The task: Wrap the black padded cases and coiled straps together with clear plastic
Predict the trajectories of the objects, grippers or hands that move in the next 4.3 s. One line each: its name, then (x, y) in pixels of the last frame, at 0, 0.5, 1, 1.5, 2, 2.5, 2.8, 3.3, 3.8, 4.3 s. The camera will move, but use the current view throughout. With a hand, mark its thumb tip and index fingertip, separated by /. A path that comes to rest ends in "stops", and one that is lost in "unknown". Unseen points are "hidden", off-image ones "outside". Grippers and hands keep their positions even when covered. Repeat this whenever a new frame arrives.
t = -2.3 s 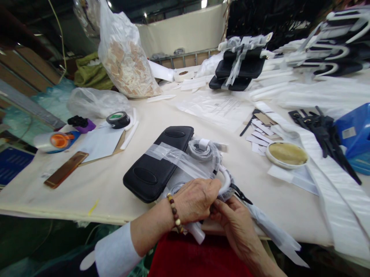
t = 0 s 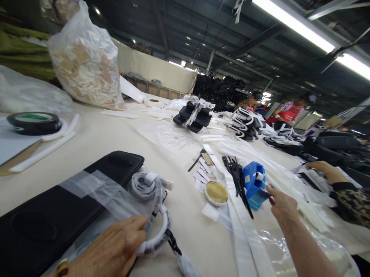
left hand: (130, 244)/(140, 257) (129, 246)/(140, 254) (134, 252)/(132, 259) (137, 254)/(136, 256) (134, 253)/(137, 252) (133, 249)/(147, 242) (136, 251)/(143, 242) (133, 252)/(142, 242) (131, 253)/(142, 243) (126, 260)/(137, 252)

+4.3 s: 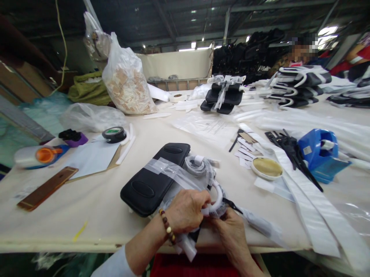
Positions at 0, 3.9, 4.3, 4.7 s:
black padded case with coiled straps in clear plastic: (172, 179) (189, 204) stops
left hand: (201, 213)/(207, 209) (173, 247)/(177, 242) (175, 249)/(179, 246) (170, 243)/(173, 235)

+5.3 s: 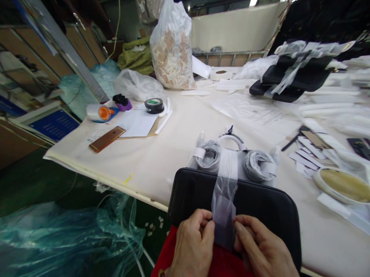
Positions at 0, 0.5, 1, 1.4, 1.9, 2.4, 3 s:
left hand: (209, 223)/(214, 221) (219, 231)/(219, 237) (219, 229)/(219, 239) (218, 229)/(218, 238) (219, 228)/(218, 239) (215, 225)/(217, 238) (213, 220)/(217, 225)
right hand: (235, 223)/(231, 224) (237, 223)/(231, 227) (237, 221)/(235, 222) (232, 218)/(232, 225) (228, 222)/(235, 230) (232, 221)/(237, 231) (235, 218)/(240, 228)

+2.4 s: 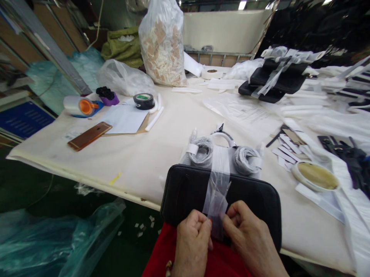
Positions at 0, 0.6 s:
left hand: (207, 219)/(209, 231) (206, 214)/(209, 219)

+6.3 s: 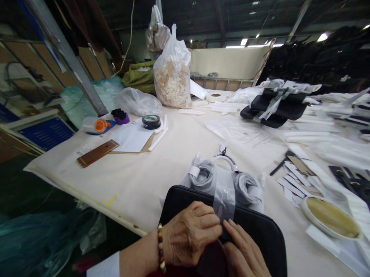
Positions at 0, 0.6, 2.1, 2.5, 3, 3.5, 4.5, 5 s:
left hand: (211, 240)/(221, 236) (204, 215)/(228, 200) (211, 233)/(229, 207) (202, 217)/(224, 207) (199, 212)/(225, 203) (201, 212)/(224, 204) (216, 231)/(223, 224) (214, 234)/(223, 224)

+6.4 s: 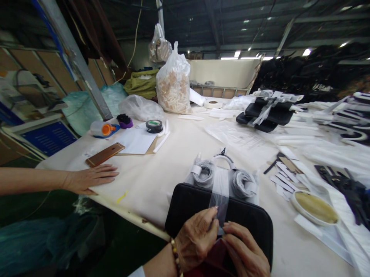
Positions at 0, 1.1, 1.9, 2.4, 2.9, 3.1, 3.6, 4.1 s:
black padded case with coiled straps in clear plastic: (220, 208) (220, 205) (221, 205) (220, 201) (222, 199) (222, 195) (225, 195) (225, 193)
left hand: (215, 231)/(219, 222) (213, 237)/(218, 231) (206, 248)/(217, 235) (207, 243)/(209, 245) (207, 236)/(210, 235) (208, 227)/(212, 231) (215, 228)/(220, 223) (214, 225)/(221, 219)

